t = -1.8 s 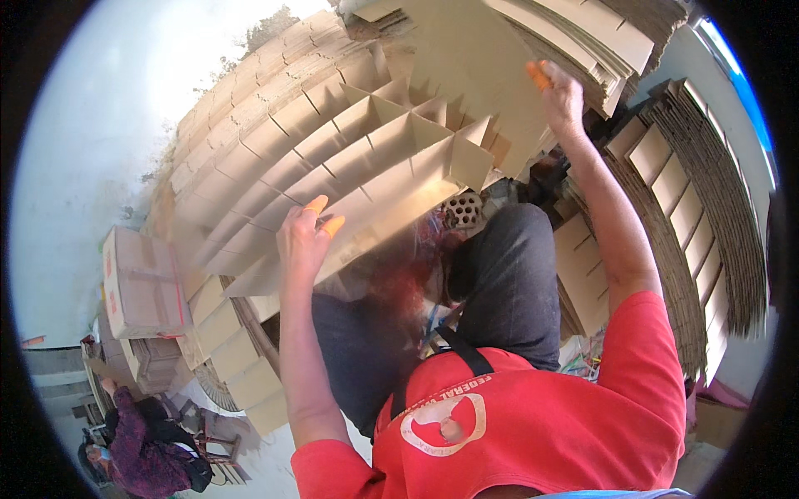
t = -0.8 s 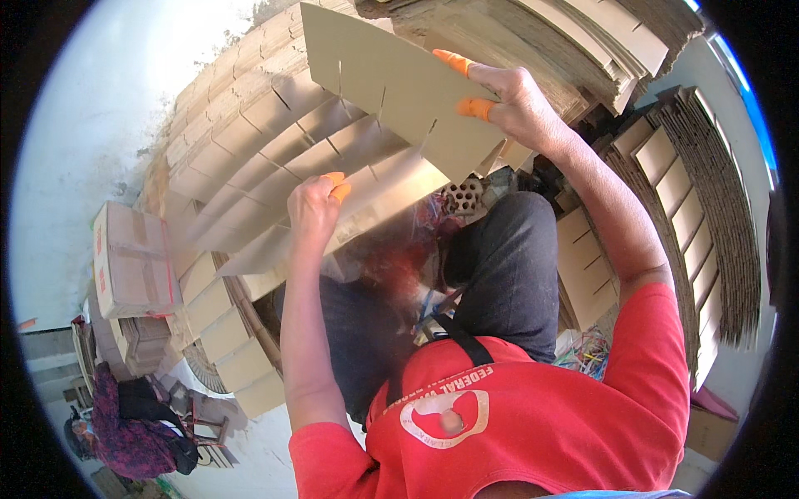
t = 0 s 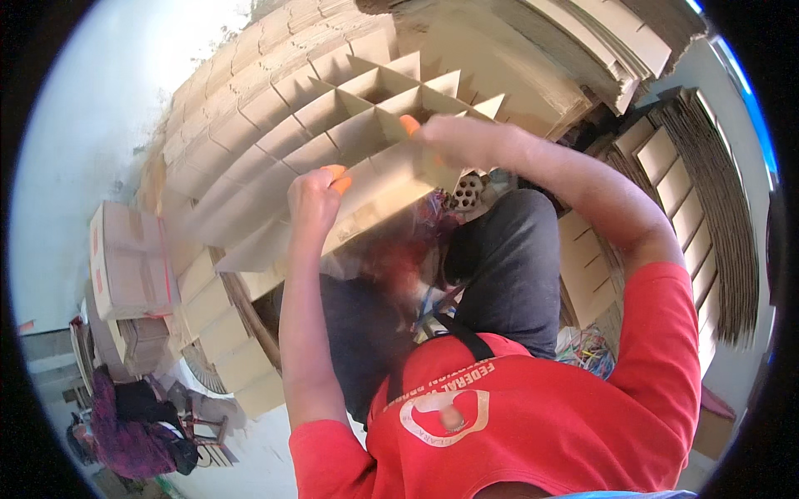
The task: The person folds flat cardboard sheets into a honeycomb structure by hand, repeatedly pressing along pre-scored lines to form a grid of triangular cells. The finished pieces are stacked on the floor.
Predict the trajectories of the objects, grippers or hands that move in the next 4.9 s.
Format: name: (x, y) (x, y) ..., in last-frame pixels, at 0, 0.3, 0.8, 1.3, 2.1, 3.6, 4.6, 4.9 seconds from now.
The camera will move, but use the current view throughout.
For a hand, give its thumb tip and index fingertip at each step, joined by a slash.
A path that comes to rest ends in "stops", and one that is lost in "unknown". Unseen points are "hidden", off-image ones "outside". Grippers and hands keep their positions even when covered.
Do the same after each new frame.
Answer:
cardboard divider grid: (343, 162) (358, 155) (358, 155) (316, 174) (325, 158) (335, 161) (309, 179) (326, 164)
slotted cardboard sheet: (390, 122) (400, 124) (402, 124) hidden hidden (405, 114) hidden hidden
slotted cardboard sheet: (481, 62) (478, 59) (503, 42) (358, 101) (332, 134) (356, 147) hidden hidden
slotted cardboard sheet: hidden hidden hidden hidden (457, 46) (490, 27) (282, 155) (286, 169)
left hand: (347, 180)/(341, 169) (348, 184)/(341, 173) (334, 190)/(325, 175) (336, 188)/(330, 178) (337, 184)/(334, 176) (313, 206)/(303, 189) (312, 198)/(309, 190) (316, 193)/(309, 187)
right hand: (430, 149)/(411, 128) (517, 83)/(512, 57) (560, 40)/(564, 21) (410, 95)/(407, 72) (369, 129)/(356, 120) (544, 31)/(550, 3) (334, 119)/(312, 108) (333, 157)/(326, 154)

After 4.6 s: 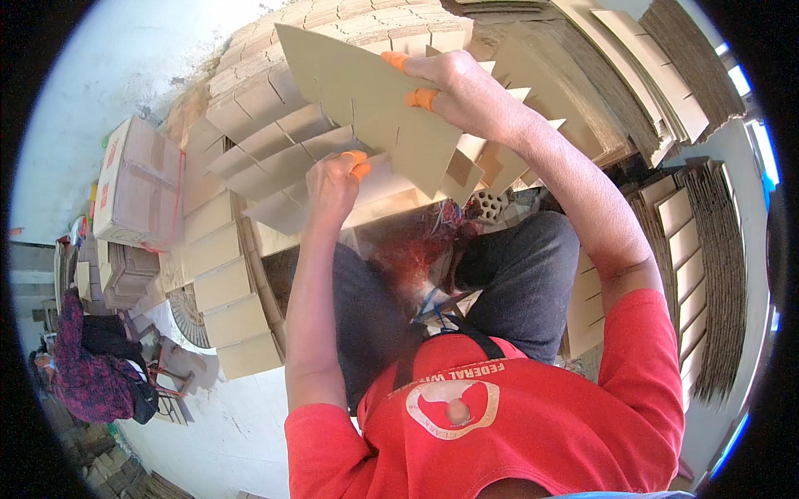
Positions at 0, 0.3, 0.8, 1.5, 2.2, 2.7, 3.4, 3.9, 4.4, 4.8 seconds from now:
cardboard divider grid: (362, 147) (382, 138) (388, 134) (420, 134) (402, 146) (353, 158) (375, 140) (384, 133) (392, 130) (393, 140)
slotted cardboard sheet: hidden hidden (420, 121) (421, 143) (377, 154) hidden hidden hidden hidden hidden
slotted cardboard sheet: (375, 106) (369, 122) (367, 135) (386, 146) hidden hidden hidden hidden hidden hidden
slotted cardboard sheet: (537, 75) (537, 75) (537, 75) (549, 98) (570, 73) (334, 108) (311, 118) (306, 135) (329, 162) (334, 167)
left hand: (361, 166)/(360, 158) (365, 163)/(360, 155) (365, 164)/(364, 155) (357, 170)/(353, 156) (318, 190)/(309, 163) (320, 186)/(317, 175) (321, 183)/(319, 171) (324, 181)/(321, 173) (316, 189)/(314, 170) (293, 209)/(280, 180)
right hand: (421, 93)/(405, 77) (403, 130)/(397, 125) (404, 163)/(396, 150) (569, 127)/(579, 109) (605, 59)/(610, 30) (389, 106)/(374, 72) (366, 122)/(352, 109) (345, 152)/(333, 137) (376, 152)/(369, 127) (571, 128)/(578, 110)

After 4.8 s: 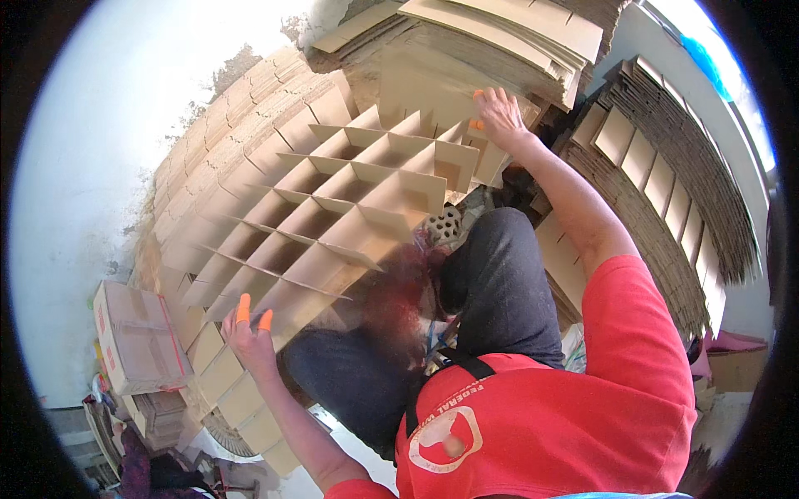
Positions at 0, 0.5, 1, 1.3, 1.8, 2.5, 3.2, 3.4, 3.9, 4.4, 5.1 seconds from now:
cardboard divider grid: (325, 218) (325, 218) (297, 246) (312, 230) (307, 231) (307, 232) (327, 226) (326, 225) (175, 264) (167, 315) (158, 278)
slotted cardboard sheet: (437, 100) (437, 89) (255, 210) (222, 268) (232, 283) (248, 292) hidden hidden hidden hidden hidden
left hand: (267, 315)/(245, 296) (264, 314)/(239, 299) (257, 317)/(246, 309) (257, 316)/(249, 312) (256, 314)/(247, 308) (255, 312)/(244, 304) (268, 257)/(248, 224) (264, 256)/(253, 240) (193, 372)/(181, 374) (203, 372)/(197, 373) (225, 303)/(195, 296)
right hand: (480, 119)/(477, 98) (475, 87)/(483, 85) (280, 193)/(238, 138) (236, 267)/(207, 245) (235, 273)/(219, 268) (256, 296)/(255, 292) (316, 235)/(315, 216) (323, 227)/(314, 221) (456, 370)/(430, 371) (462, 421)/(416, 431) (460, 152)/(444, 142)

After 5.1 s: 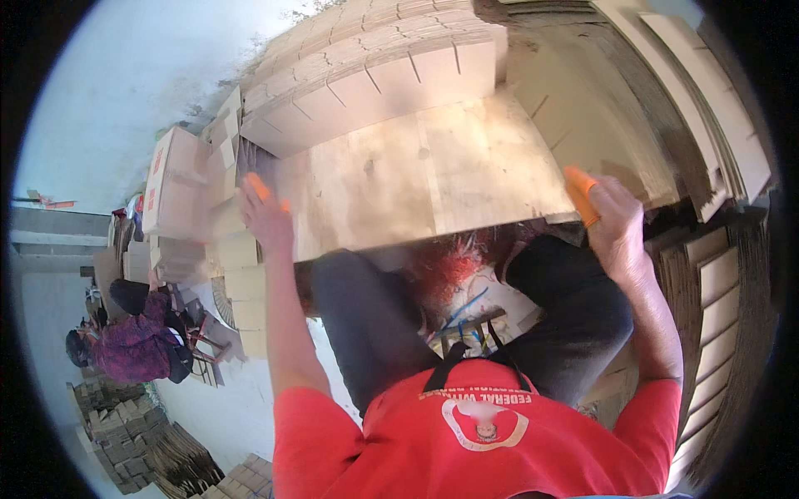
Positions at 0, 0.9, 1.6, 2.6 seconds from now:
slotted cardboard sheet: (574, 112) (574, 112) (581, 124) (513, 56)
left hand: (282, 198)/(255, 181) (343, 223)/(330, 201) (391, 166)/(381, 148) (422, 66)/(422, 58)
right hand: (584, 196)/(575, 176) (595, 128)/(600, 88) (603, 124)/(616, 133) (549, 83)/(566, 54)

